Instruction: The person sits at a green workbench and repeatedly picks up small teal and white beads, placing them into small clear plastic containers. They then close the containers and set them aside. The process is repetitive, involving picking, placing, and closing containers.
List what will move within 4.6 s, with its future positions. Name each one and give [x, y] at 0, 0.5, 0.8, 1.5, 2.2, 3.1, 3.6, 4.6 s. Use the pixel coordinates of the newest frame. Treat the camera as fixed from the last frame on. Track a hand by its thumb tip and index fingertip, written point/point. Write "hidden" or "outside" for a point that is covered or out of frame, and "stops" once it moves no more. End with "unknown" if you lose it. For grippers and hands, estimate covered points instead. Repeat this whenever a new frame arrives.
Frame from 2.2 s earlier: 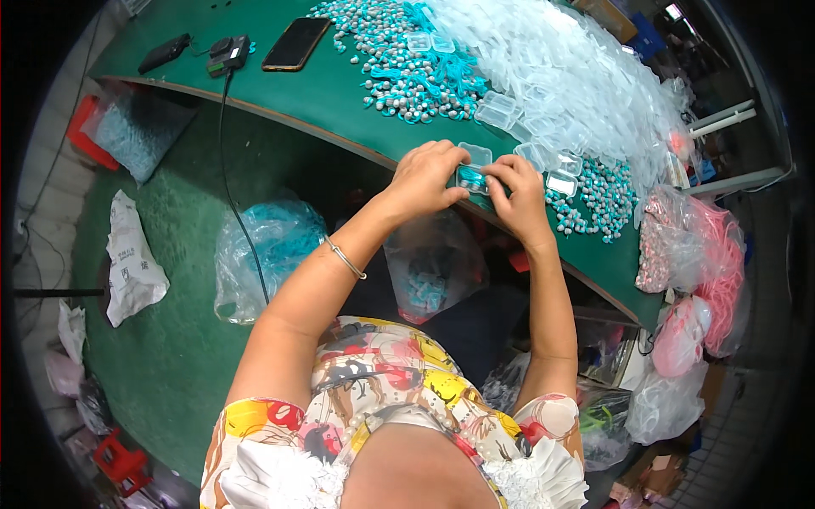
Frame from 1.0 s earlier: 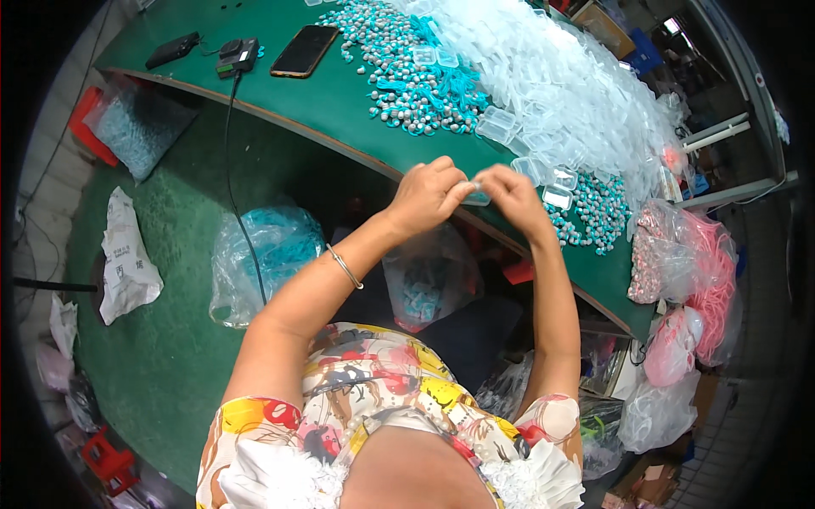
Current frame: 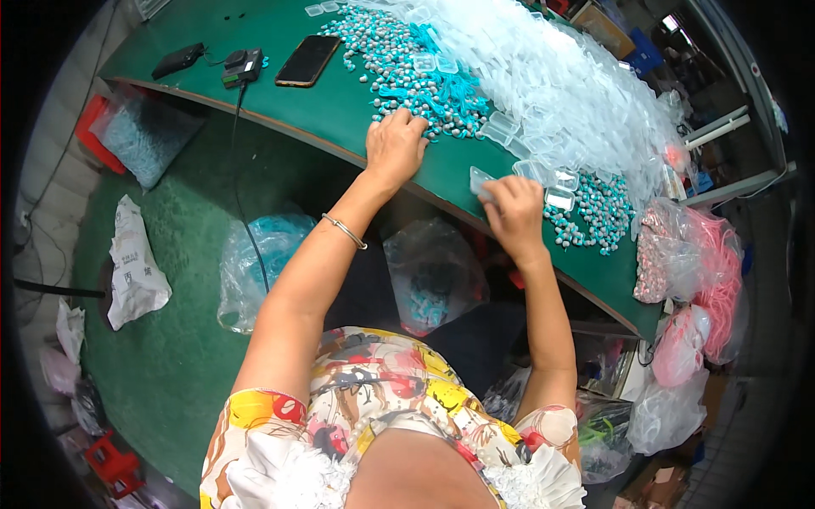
teal cord bundle: hidden hidden hidden hidden hidden hidden [456, 104] [475, 195]
teal and white bead: hidden hidden hidden hidden [501, 198] [476, 200] [477, 201] hidden
left hand: [422, 138]/[423, 128] [421, 132]/[426, 131] [421, 132]/[428, 128] [450, 164]/[450, 159] [469, 195]/[473, 189] [471, 211]/[474, 185] stops
right hand: [483, 198]/[488, 184] [489, 216]/[497, 200] [554, 213]/[555, 207] [539, 211]/[537, 201] [502, 204]/[503, 194] [481, 148]/[481, 142] [458, 116]/[458, 104] [492, 201]/[489, 190]

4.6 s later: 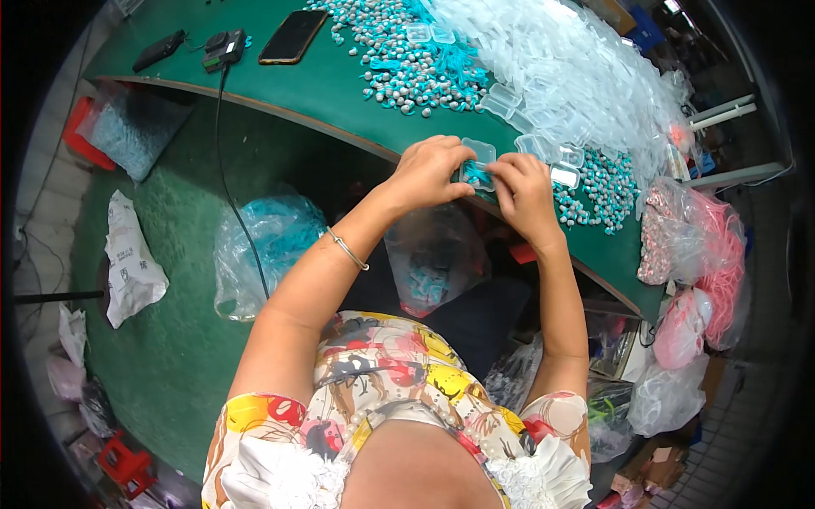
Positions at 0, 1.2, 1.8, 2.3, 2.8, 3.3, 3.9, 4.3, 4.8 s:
small clear plastic container: [478, 164] [479, 177] [477, 180] [474, 190] [465, 261] hidden hidden hidden hidden
small clear plastic container: [502, 101] [502, 101] [502, 101] [502, 101] [502, 101] [521, 118] [471, 159] stops
teal and white bead: hidden hidden hidden hidden [517, 185] [517, 185] [517, 185] [509, 179] [473, 172]
left hand: [467, 189]/[472, 158] [464, 191]/[467, 168] [464, 188]/[474, 162] [465, 190]/[463, 178] [474, 253]/[472, 240] [424, 125]/[425, 116] [431, 127]/[431, 122] [443, 139]/[442, 130] [464, 173]/[467, 160]
right hand: [494, 177]/[490, 167] [493, 181]/[500, 171] [482, 197]/[491, 179] [474, 199]/[481, 182] [520, 151]/[536, 129] [517, 120]/[521, 114] [527, 185]/[532, 179] [508, 182]/[511, 174] [483, 179]/[481, 171]

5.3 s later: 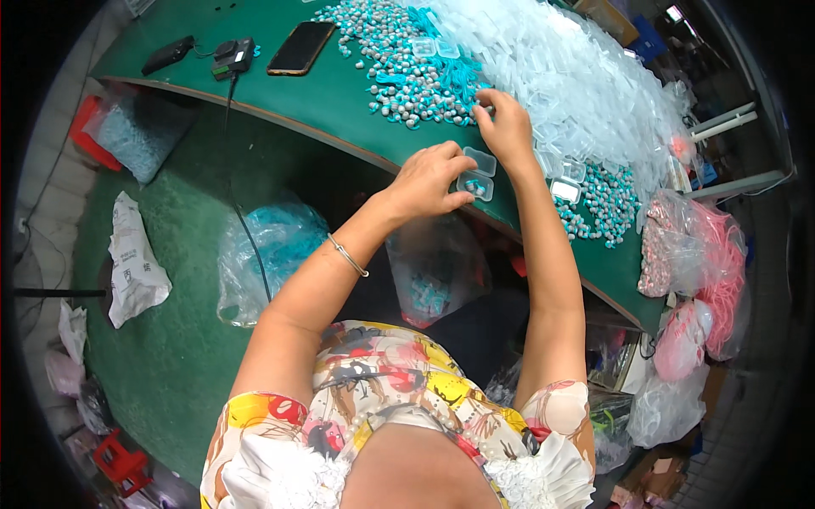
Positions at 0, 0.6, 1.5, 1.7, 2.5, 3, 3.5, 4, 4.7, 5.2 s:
teal cord bundle: [474, 102] [488, 126] [471, 178] [471, 179] [471, 178] [473, 183] stops
left hand: [467, 197]/[472, 166] [466, 199]/[469, 170] [465, 197]/[465, 162] [466, 197]/[464, 162] [458, 168]/[458, 161] [463, 189]/[465, 181] [463, 193]/[467, 184] [463, 191]/[464, 183] [457, 208]/[466, 187] [442, 213]/[454, 192]
right hand: [474, 109]/[478, 99] [503, 127]/[502, 118] [487, 186]/[485, 177] [486, 185]/[485, 179] [487, 189]/[486, 179] [488, 188]/[486, 179] [495, 168]/[496, 152] [490, 173]/[499, 158] [490, 192]/[494, 184] [481, 209]/[481, 197]

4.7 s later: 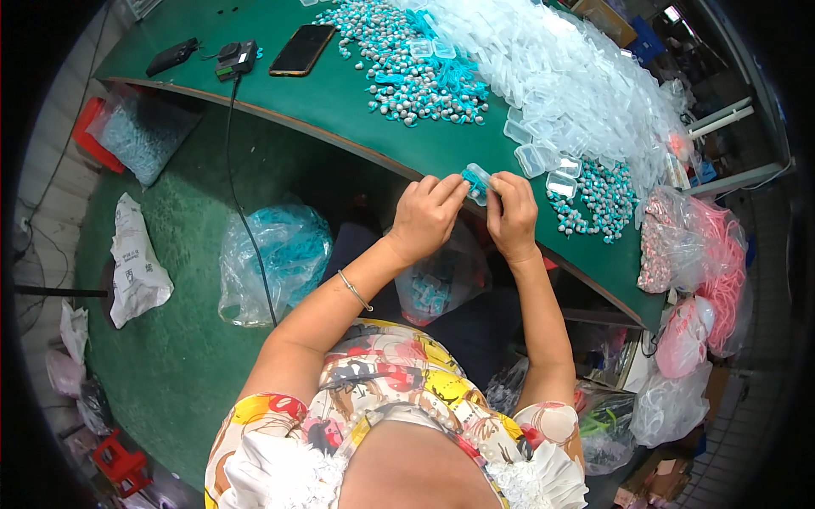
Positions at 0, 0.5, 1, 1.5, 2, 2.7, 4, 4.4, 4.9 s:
small clear plastic container: [476, 185] [472, 186] [470, 193] [479, 214] [510, 259] [459, 340] [456, 336] [438, 286] hidden
left hand: [456, 204]/[465, 183] [442, 209]/[453, 188] [456, 200]/[465, 178] [468, 224]/[469, 205] [499, 263]/[505, 248] [465, 332]/[455, 332] [459, 329]/[454, 331] [435, 284]/[428, 275] [455, 266]/[458, 260]
right hand: [488, 189]/[493, 180] [479, 206]/[480, 192] [473, 203]/[478, 186] [480, 225]/[486, 203] [515, 267]/[519, 256] [473, 342]/[469, 340] [462, 335]/[457, 334] [454, 320]/[465, 307] [563, 199]/[578, 187]

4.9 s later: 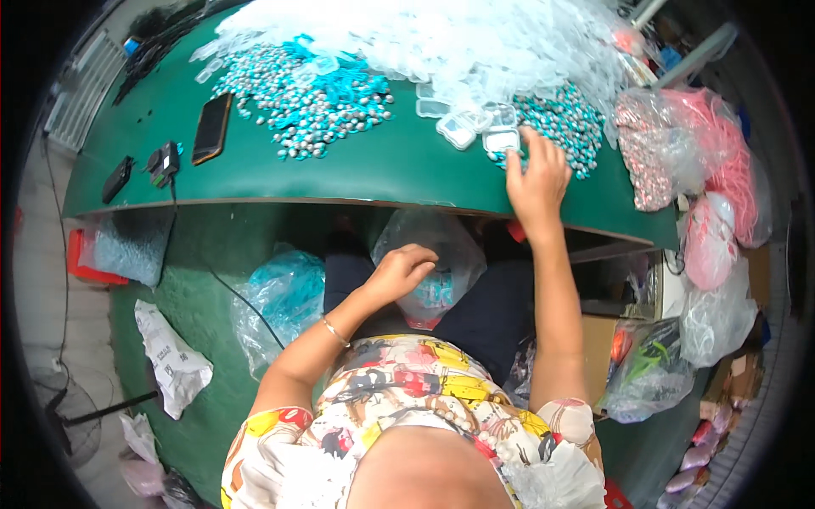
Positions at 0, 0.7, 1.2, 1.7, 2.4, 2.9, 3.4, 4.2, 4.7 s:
small clear plastic container: [500, 131] [469, 169] [426, 170] [426, 170] [423, 167] [424, 167] [433, 168] [431, 168] [424, 169]
teal and white bead: hidden hidden [354, 170] [368, 169] [416, 179] hidden hidden hidden hidden
left hand: [430, 265]/[433, 258] [326, 155]/[322, 147] [349, 169]/[345, 163] [366, 172]/[361, 163] [416, 186]/[410, 172] [421, 193]/[413, 170] [418, 178]/[413, 165] [426, 184]/[416, 168] [420, 197]/[411, 171]
right hand: [509, 156]/[520, 136] [488, 166]/[482, 153] [495, 155]/[496, 150] [475, 160]/[473, 155] [437, 187]/[430, 181] [436, 182]/[432, 178] [437, 178]/[435, 174] [467, 169]/[464, 163] [436, 180]/[437, 177]

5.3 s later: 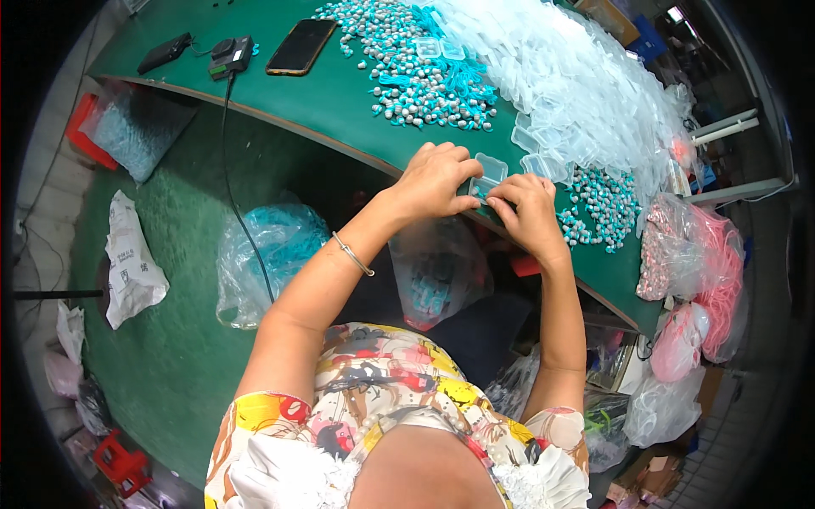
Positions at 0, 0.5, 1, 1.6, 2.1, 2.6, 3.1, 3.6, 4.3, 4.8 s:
small clear plastic container: [486, 178] [487, 180] [483, 177] [483, 177] [483, 177] [484, 177] [487, 181] [486, 188] [482, 183] [473, 191]
teal cord bundle: hidden [480, 93] [501, 173] [483, 183] [480, 180] [484, 183] [486, 186] [487, 187] [484, 185] hidden
left hand: [472, 204]/[475, 177] [474, 203]/[471, 178] [471, 202]/[469, 175] [472, 202]/[471, 175] [471, 202]/[469, 174] [471, 201]/[468, 175] [474, 202]/[480, 160] [473, 200]/[482, 171] [473, 193]/[476, 174] [468, 199]/[465, 188]
right hand: [492, 200]/[494, 197] [492, 98]/[488, 90] [508, 171]/[501, 162] [497, 192]/[498, 182] [496, 188]/[494, 180] [504, 180]/[499, 171] [502, 173]/[506, 161] [511, 206]/[510, 195] [490, 202]/[499, 179] [494, 193]/[505, 183]

